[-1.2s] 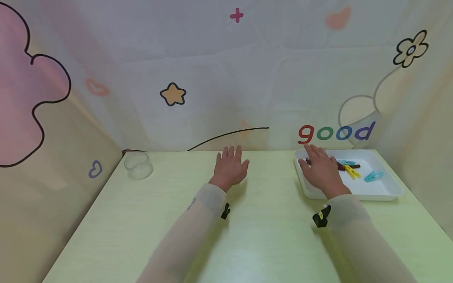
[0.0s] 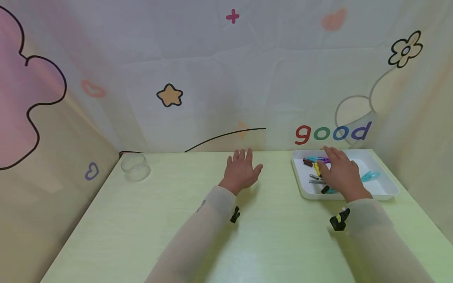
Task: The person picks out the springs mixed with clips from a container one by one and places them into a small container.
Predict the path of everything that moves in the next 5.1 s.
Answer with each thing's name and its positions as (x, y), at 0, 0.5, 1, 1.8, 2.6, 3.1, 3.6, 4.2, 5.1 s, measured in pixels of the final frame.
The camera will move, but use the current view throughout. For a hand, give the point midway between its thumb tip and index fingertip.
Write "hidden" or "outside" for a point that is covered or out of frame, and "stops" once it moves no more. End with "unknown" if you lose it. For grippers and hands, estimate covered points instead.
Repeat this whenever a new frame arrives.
right hand: (316, 153) (323, 152) (331, 153) (342, 157) (355, 159) (361, 160) (365, 162) (371, 169) (375, 174)

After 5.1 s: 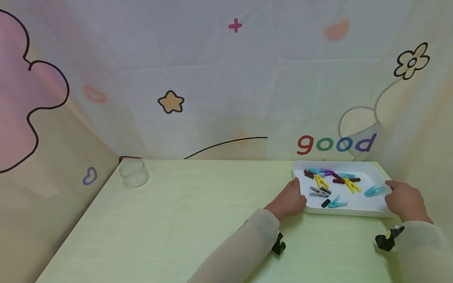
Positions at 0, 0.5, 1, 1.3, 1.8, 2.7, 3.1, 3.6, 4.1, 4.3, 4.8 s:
white plastic tray with clips: (345, 188) (343, 189) (340, 191) (337, 192) (334, 194) (327, 196) (324, 198) (321, 200) (319, 201) (318, 201) (315, 203)
left hand: (298, 183) (295, 184) (292, 186) (289, 187) (286, 188) unknown
right hand: (380, 187) (379, 189) (377, 189) (375, 190) (371, 192) (364, 194) (362, 194) (360, 196) (357, 197) stops

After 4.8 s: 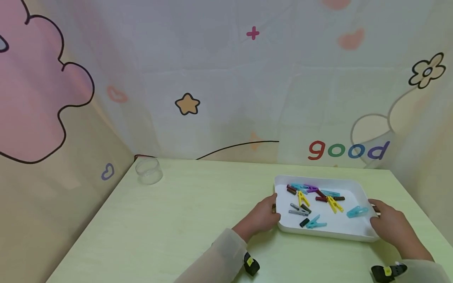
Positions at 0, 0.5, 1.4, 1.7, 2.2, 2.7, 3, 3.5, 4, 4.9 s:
white plastic tray with clips: (325, 208) (321, 208) (313, 210) (310, 210) (304, 212) (298, 212) (294, 213) (289, 213) (284, 214) (282, 215)
left hand: (277, 199) (273, 200) (266, 201) (262, 202) (256, 202) (249, 204) (247, 204) (241, 205) (238, 206) (235, 205)
right hand: (366, 205) (361, 206) (354, 208) (351, 209) (344, 210) (337, 211) (334, 211) (328, 212) (324, 213) (320, 211)

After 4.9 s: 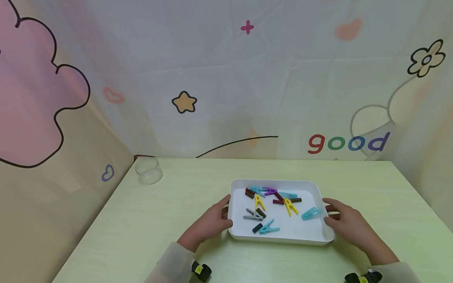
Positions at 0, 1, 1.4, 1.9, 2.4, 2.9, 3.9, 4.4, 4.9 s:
left hand: (233, 202) (233, 197) (225, 192) (212, 188) (202, 185) (193, 182) unknown

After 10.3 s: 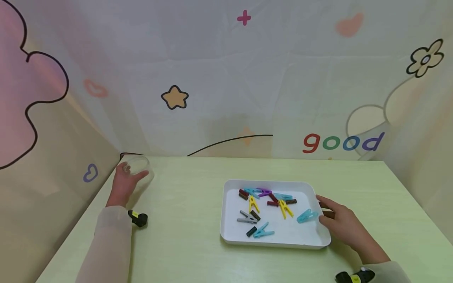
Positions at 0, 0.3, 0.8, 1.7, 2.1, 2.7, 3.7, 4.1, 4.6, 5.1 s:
small clear plastic cup: (139, 170) (141, 170) (143, 172) hidden hidden (158, 178) (166, 183) (168, 184) (175, 188) (182, 192)

